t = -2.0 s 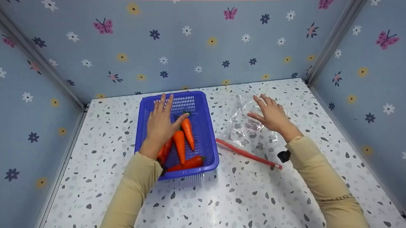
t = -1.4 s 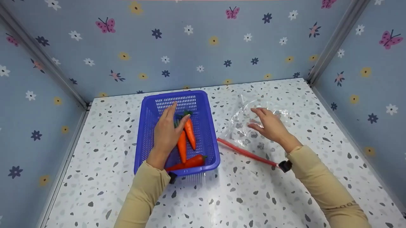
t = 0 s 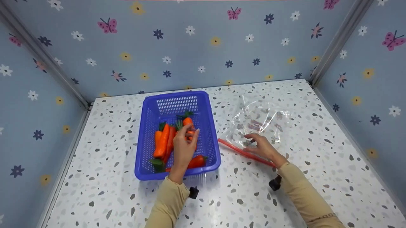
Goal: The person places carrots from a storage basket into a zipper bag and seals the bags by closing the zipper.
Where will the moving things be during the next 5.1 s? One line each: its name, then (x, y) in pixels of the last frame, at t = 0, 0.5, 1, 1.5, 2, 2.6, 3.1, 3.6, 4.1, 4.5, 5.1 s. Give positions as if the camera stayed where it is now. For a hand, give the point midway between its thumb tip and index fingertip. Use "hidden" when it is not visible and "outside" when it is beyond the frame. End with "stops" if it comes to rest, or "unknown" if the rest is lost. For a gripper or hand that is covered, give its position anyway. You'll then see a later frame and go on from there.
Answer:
clear zipper bag with red seal: (257, 127) (257, 127) (258, 127) (257, 127) (256, 127) (254, 128) (245, 132) (238, 136) (239, 138) stops
left hand: (192, 125) (199, 127) (201, 128) (205, 130) (210, 131) (219, 131) (226, 128) (222, 128) (215, 131) stops
right hand: (239, 140) (238, 143) (238, 146) (240, 145) (243, 138) (241, 132) (236, 129) (235, 125) (242, 124) (250, 122) (248, 122)

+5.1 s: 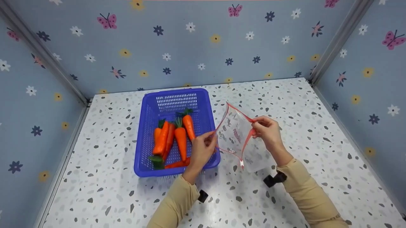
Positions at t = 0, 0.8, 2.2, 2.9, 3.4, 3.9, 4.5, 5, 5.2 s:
orange carrot with thin green stalks: (181, 141) (181, 141) (181, 141) (182, 138) (182, 134) (192, 130) (208, 134) (218, 142) (219, 145)
left hand: (213, 131) (196, 133) (180, 142) (180, 141) (179, 138) (188, 136) (199, 141) (208, 150) (210, 152)

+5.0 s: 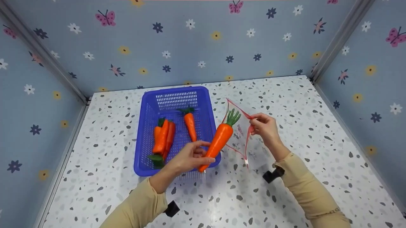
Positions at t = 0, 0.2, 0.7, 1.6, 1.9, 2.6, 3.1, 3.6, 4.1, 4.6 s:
orange carrot with thin green stalks: (218, 142) (220, 144) (222, 142) (222, 138) (227, 140) (241, 145) stops
left hand: (209, 149) (210, 151) (212, 147) (210, 134) (209, 129) (196, 133) (190, 144) (186, 151) (186, 156) (186, 157)

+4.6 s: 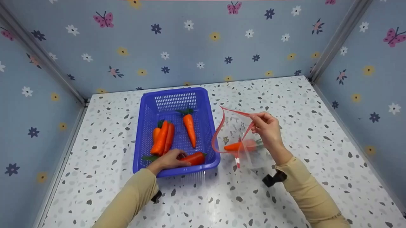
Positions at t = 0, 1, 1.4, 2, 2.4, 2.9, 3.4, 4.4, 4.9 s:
red chili pepper: (191, 160) (191, 142) (193, 138) (208, 140) (219, 140) (228, 141) (234, 139) (241, 141) (241, 141)
left hand: (185, 158) (186, 140) (190, 136) (205, 138) (215, 138) (225, 138) (229, 135) (208, 130) (180, 132)

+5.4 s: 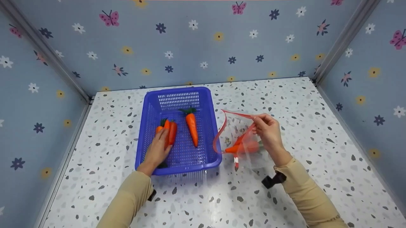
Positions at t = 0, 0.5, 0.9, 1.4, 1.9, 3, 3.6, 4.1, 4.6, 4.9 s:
orange carrot with broad green leaves: (166, 135) (166, 136) (166, 136) (170, 132) (180, 129) (216, 139) (227, 138) (230, 136) (235, 145) (235, 145)
left hand: (166, 133) (162, 137) (161, 137) (165, 133) (175, 132) (208, 142) (220, 141) (227, 135) (235, 127) (233, 124)

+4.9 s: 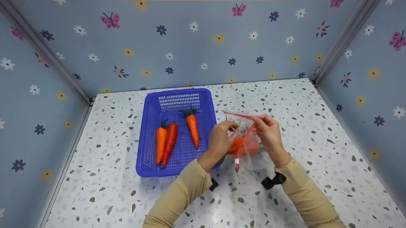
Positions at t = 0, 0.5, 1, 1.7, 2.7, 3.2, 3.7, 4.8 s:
red chili pepper: (170, 142) (170, 142) (170, 142) (170, 142) (173, 141) (173, 141) (173, 140) (187, 125)
left hand: (234, 125) (215, 123) (191, 128) (171, 134) (170, 146) (170, 150) (169, 148) (178, 139)

